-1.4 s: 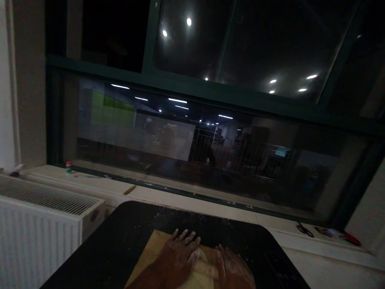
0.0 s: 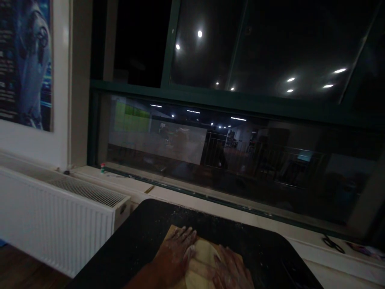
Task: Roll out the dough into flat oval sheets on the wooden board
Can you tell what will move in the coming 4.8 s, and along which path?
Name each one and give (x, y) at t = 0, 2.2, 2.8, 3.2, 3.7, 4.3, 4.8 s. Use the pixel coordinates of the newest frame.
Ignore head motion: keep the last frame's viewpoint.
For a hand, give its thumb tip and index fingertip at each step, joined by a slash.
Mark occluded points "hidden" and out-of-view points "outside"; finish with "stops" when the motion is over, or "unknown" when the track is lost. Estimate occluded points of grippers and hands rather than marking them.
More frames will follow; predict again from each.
wooden rolling pin: (202, 269) (199, 266) (208, 254) (204, 256) (201, 275) (206, 250) (198, 269)
flat oval dough sheet: (201, 267) (198, 266) (201, 263) (199, 266) (200, 278) (205, 267) (203, 266)
left hand: (192, 250)/(200, 237) (189, 246)/(198, 237) (200, 231)/(201, 230) (195, 236)/(197, 236) (186, 260)/(196, 247) (196, 231)/(199, 227) (180, 272)/(191, 257)

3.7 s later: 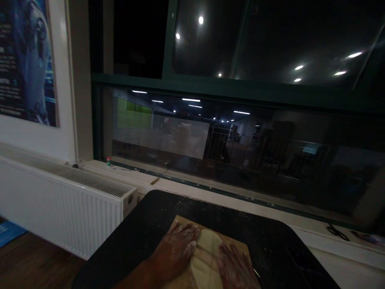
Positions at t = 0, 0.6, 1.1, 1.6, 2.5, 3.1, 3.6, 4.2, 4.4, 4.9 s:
wooden rolling pin: (207, 257) (211, 235) (203, 252) (204, 245) (211, 236) (207, 252) (211, 262) (213, 248) (214, 259) (220, 286)
flat oval dough sheet: (206, 260) (210, 251) (208, 249) (209, 252) (213, 250) (211, 251) (213, 250) (211, 251) (212, 251) (218, 259)
left hand: (192, 243)/(201, 232) (201, 219)/(204, 215) (187, 254)/(197, 241) (192, 235)/(198, 224) (201, 222)/(202, 219) (192, 248)/(198, 237) (197, 262)/(205, 245) (200, 232)/(203, 221) (199, 250)/(204, 237) (202, 280)/(212, 254)
right hand: (221, 262)/(216, 247) (227, 235)/(222, 228) (219, 267)/(213, 248) (222, 248)/(216, 235) (225, 224)/(223, 224) (226, 260)/(219, 246) (228, 269)/(223, 252) (232, 242)/(225, 232) (231, 258)/(223, 246) unknown

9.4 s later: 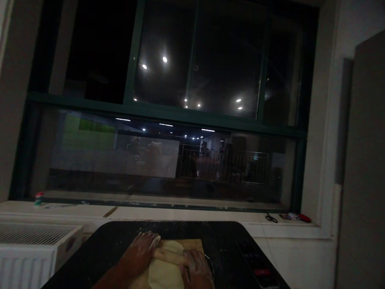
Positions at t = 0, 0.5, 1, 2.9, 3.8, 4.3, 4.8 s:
wooden rolling pin: (168, 256) (165, 263) (176, 254) (167, 275) (174, 263) outside (173, 276)
flat oval dough sheet: (167, 267) (164, 271) (165, 269) (167, 271) (165, 276) (159, 279) (170, 272)
wooden cutting board: (167, 268) (161, 270) (165, 265) (157, 270) (156, 279) (149, 284) (162, 274)
left hand: (150, 246)/(160, 240) (139, 262)/(151, 253) (171, 228)/(171, 230) unknown
right hand: (183, 265)/(184, 253) (185, 262)/(182, 261) (192, 259)/(188, 253) (189, 257)/(185, 253) (196, 266)/(186, 254) (187, 265)/(181, 256) unknown

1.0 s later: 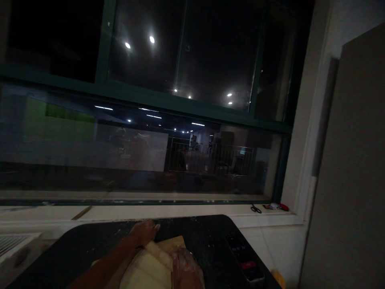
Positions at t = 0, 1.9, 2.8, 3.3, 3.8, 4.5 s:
wooden rolling pin: (160, 254) (148, 283) (157, 266) outside (155, 284) (159, 266)
flat oval dough sheet: (147, 273) (148, 278) (146, 281) (139, 288) (152, 279) (155, 276)
wooden cutting board: (146, 271) (136, 281) (134, 288) outside (138, 288) (140, 284)
right hand: (178, 259)/(173, 252) (174, 260)/(170, 254) (182, 267)/(172, 254) (172, 267)/(166, 257) unknown

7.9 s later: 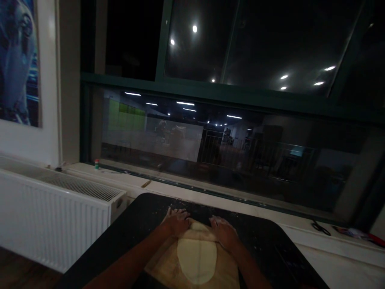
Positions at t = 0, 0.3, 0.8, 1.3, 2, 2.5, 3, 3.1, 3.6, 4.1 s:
wooden rolling pin: (200, 235) (203, 251) (204, 245) (202, 238) (203, 255) (202, 240) (201, 258) (199, 262) (204, 242) (205, 246)
left hand: (189, 221)/(190, 220) (187, 243)/(192, 231) (190, 239)/(195, 229) (189, 226)/(191, 216) (187, 245)/(194, 231) (188, 229)/(191, 219) (187, 244)/(196, 231) (185, 246)/(195, 234) (189, 230)/(194, 221) (190, 236)/(194, 223)
right hand: (216, 226)/(211, 221) (224, 252)/(216, 240) (220, 242)/(215, 232) (218, 230)/(212, 224) (220, 265)/(214, 247) (215, 227)/(209, 222) (217, 269)/(213, 255) (212, 279)/(209, 261) (218, 228)/(214, 226) (223, 245)/(219, 236)

